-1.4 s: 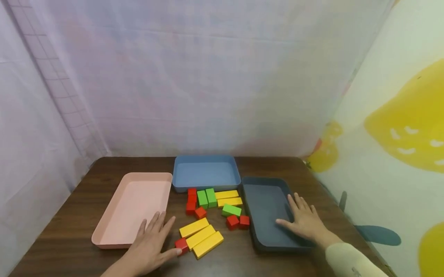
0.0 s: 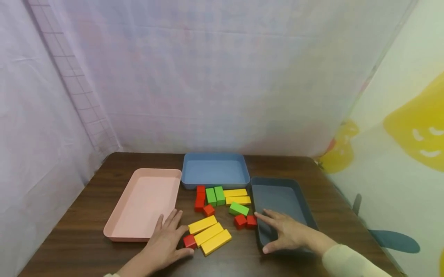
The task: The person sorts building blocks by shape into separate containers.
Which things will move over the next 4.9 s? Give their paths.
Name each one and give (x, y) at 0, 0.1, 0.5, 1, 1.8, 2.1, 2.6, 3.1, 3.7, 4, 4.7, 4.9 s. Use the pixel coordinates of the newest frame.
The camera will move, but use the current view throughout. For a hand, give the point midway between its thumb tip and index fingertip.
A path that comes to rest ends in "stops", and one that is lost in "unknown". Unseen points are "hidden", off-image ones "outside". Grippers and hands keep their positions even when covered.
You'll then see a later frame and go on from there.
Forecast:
red cube block: (189, 242) (190, 242) (186, 232) (157, 197) (150, 204) stops
left hand: (199, 238) (199, 240) (195, 231) (167, 197) (164, 198) (168, 198) (173, 200) (178, 202) (187, 204) (189, 204) (209, 202) (208, 202)

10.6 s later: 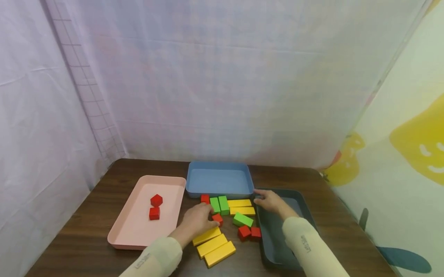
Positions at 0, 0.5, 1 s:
red cube block: (218, 220) (217, 219) (210, 211)
left hand: (223, 218) (222, 219) (216, 212)

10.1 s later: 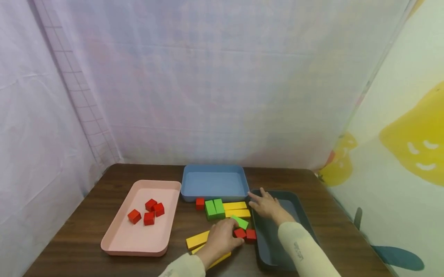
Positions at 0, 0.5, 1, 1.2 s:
red cube block: (239, 234) (237, 230) (231, 219) (224, 210)
left hand: (247, 232) (244, 230) (238, 219) (232, 211)

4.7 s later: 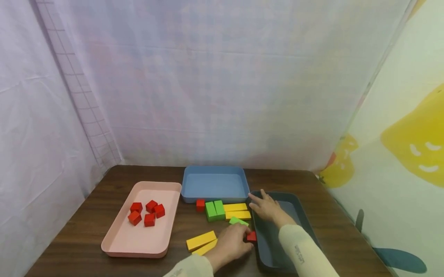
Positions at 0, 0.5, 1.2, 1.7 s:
red cube block: (251, 237) (251, 241) (231, 215) (196, 191)
left hand: (257, 236) (256, 242) (239, 215) (205, 191)

